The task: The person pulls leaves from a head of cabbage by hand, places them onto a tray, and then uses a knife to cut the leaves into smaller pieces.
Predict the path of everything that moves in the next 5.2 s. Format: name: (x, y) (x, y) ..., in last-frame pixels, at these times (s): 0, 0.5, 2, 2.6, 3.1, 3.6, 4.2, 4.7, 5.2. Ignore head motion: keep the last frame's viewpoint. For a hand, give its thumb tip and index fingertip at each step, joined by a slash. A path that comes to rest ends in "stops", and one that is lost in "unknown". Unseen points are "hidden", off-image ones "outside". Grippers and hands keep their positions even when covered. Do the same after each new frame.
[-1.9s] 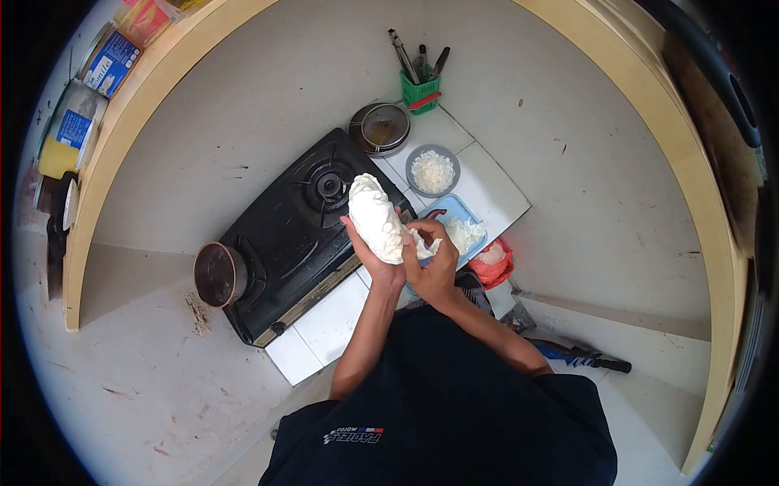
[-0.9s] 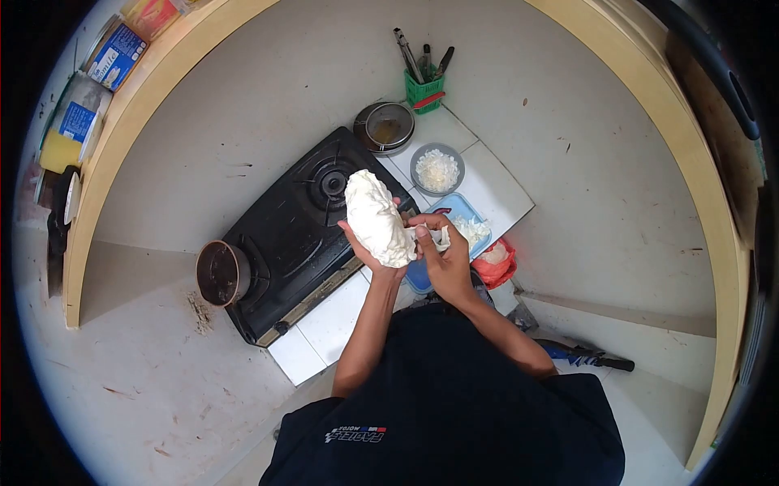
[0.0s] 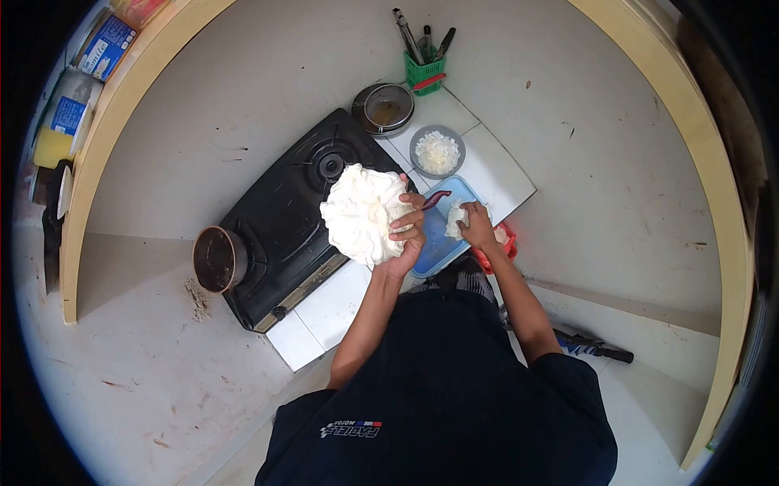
head of white cabbage: (365, 215) (387, 198) (418, 242) (362, 209) (319, 156) stops
left hand: (381, 199)/(402, 176) (359, 197)/(394, 181) (388, 235)/(398, 234) (338, 213)/(345, 218) (302, 158)/(309, 175) (309, 168)/(310, 180) (325, 205)/(319, 200) (418, 239)/(417, 230) (456, 237)/(457, 213)
right hand: (459, 224)/(462, 205) (441, 204)/(449, 179) (428, 233)/(434, 217) (372, 210)/(379, 176) (318, 150)/(333, 128) (322, 155)/(336, 133) (401, 189)/(399, 174) (482, 228)/(482, 219) (487, 231)/(494, 219)

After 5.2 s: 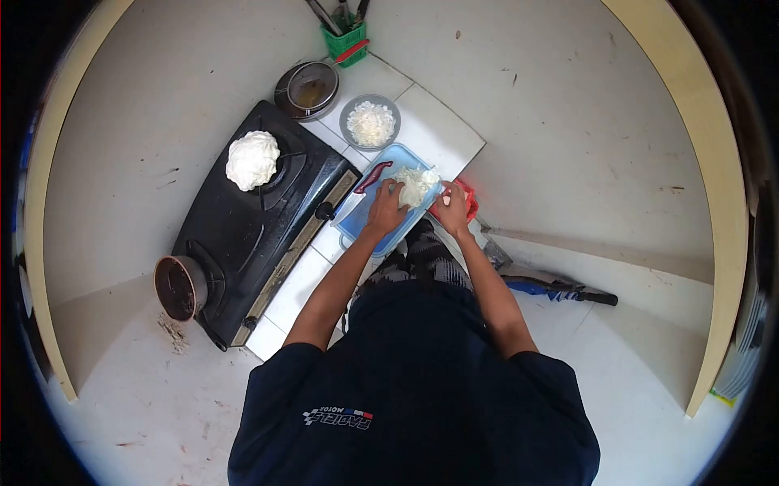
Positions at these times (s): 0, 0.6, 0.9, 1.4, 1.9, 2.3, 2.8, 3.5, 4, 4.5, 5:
red-handled knife: (362, 187) (362, 187) (362, 187) (362, 187) (362, 187) (362, 187) (362, 187) (362, 187) (362, 196) (392, 197) (394, 221)
torn cabbage leaf: (421, 183) (417, 185) (415, 186) (421, 181) (424, 182) (417, 187) (408, 190) (365, 213) (373, 218) stops
left hand: (405, 208)/(402, 184) (408, 200)/(404, 175) (401, 200)/(396, 180) (406, 194)/(401, 180) (418, 182)/(417, 172) (406, 183)/(409, 178) (405, 184)/(407, 180) (370, 217)/(364, 214) (366, 238)/(368, 223) (369, 229)/(373, 211) (376, 239)/(375, 216)
right hand: (438, 196)/(443, 182) (433, 187)/(428, 170) (437, 188)/(432, 177) (441, 182)/(440, 175) (434, 188)/(433, 178) (436, 190)/(432, 180) (418, 193)/(417, 183) (396, 192)/(398, 181) (382, 188)/(369, 177) (411, 208)/(412, 200) (405, 233)/(408, 223)

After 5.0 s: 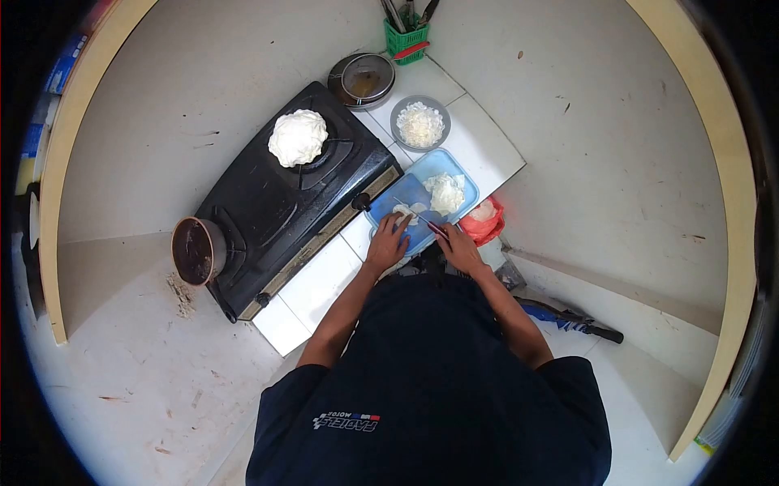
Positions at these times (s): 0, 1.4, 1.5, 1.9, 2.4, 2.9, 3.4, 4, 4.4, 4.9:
red-handled knife: (428, 224) (429, 227) (430, 227) (432, 227) (419, 221) (418, 224) (416, 228) (412, 223) (432, 239) (460, 236)
left hand: (408, 238)/(411, 215) (407, 234)/(404, 213) (407, 234)/(403, 213) (407, 230)/(403, 213) (408, 227)/(399, 212) (406, 228)/(400, 214) (406, 227)/(399, 214) (403, 229)/(394, 217) (401, 224)/(393, 210) (412, 201)/(415, 198)
right hand: (438, 237)/(442, 228) (437, 242)/(443, 235) (438, 240)/(443, 233) (442, 246)/(448, 236) (428, 237)/(435, 230) (425, 240)/(433, 231) (424, 241)/(432, 233) (417, 238)/(426, 224) (442, 252)/(446, 241) (464, 257)/(471, 254)

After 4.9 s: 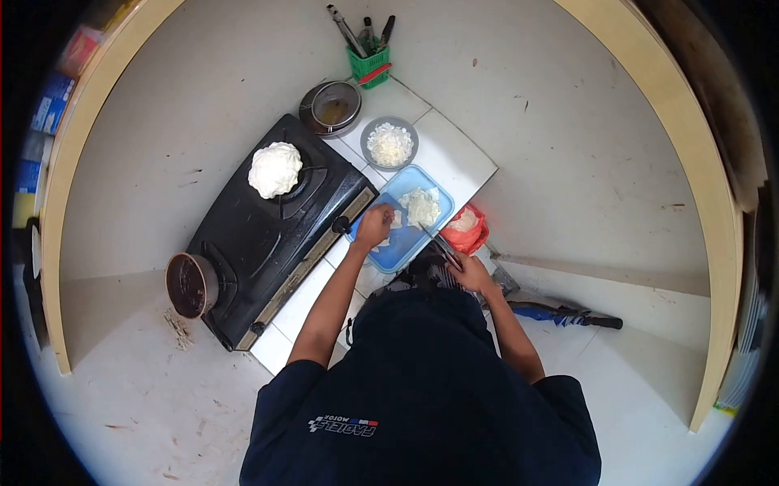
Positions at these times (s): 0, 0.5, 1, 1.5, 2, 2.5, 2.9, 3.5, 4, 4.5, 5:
red-handled knife: (439, 247) (447, 242) (434, 240) (418, 248) (405, 252) (401, 250) (404, 254) (407, 254) (421, 246) (434, 240) (453, 236)
torn cabbage leaf: (392, 224) (381, 240) (377, 246) (384, 232) (385, 234) (385, 233) (385, 233) (385, 235) (385, 234) (393, 236) (412, 212)
left hand: (389, 219)/(391, 215) (413, 204)/(414, 199) (372, 251)/(378, 238) (377, 237)/(375, 227) (381, 240)/(377, 235) (381, 239)/(376, 233) (380, 241)/(377, 234) (378, 242)/(373, 239) (374, 240)/(371, 236) (389, 242)/(391, 235) (422, 217)/(417, 212)
right hand: (446, 267)/(453, 263) (451, 265)/(458, 261) (438, 261)/(446, 262) (421, 259)/(429, 253) (408, 264)/(417, 256) (402, 260)/(412, 253) (406, 265)/(415, 258) (412, 267)/(421, 260) (426, 263)/(436, 261) (438, 259)/(445, 256) (452, 251)/(458, 251)

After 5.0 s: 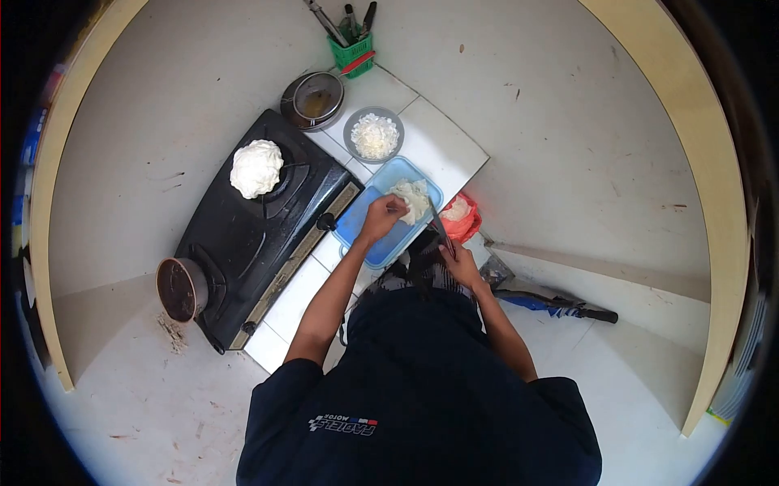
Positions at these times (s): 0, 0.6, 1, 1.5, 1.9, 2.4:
red-handled knife: (442, 231) (450, 214) (448, 213) (446, 215) (438, 212) (398, 217)
small cabbage leaf piece: hidden hidden hidden (397, 187) (384, 194) (363, 220)
left hand: (409, 212)/(404, 207) (388, 191)/(383, 181) (401, 185)/(398, 175) (393, 200)/(395, 193) (387, 200)/(386, 192) (362, 224)/(359, 216)
right hand: (441, 246)/(447, 246) (445, 225)/(446, 227) (444, 225)/(444, 226) (440, 228)/(442, 232) (433, 225)/(436, 229) (402, 235)/(408, 225)

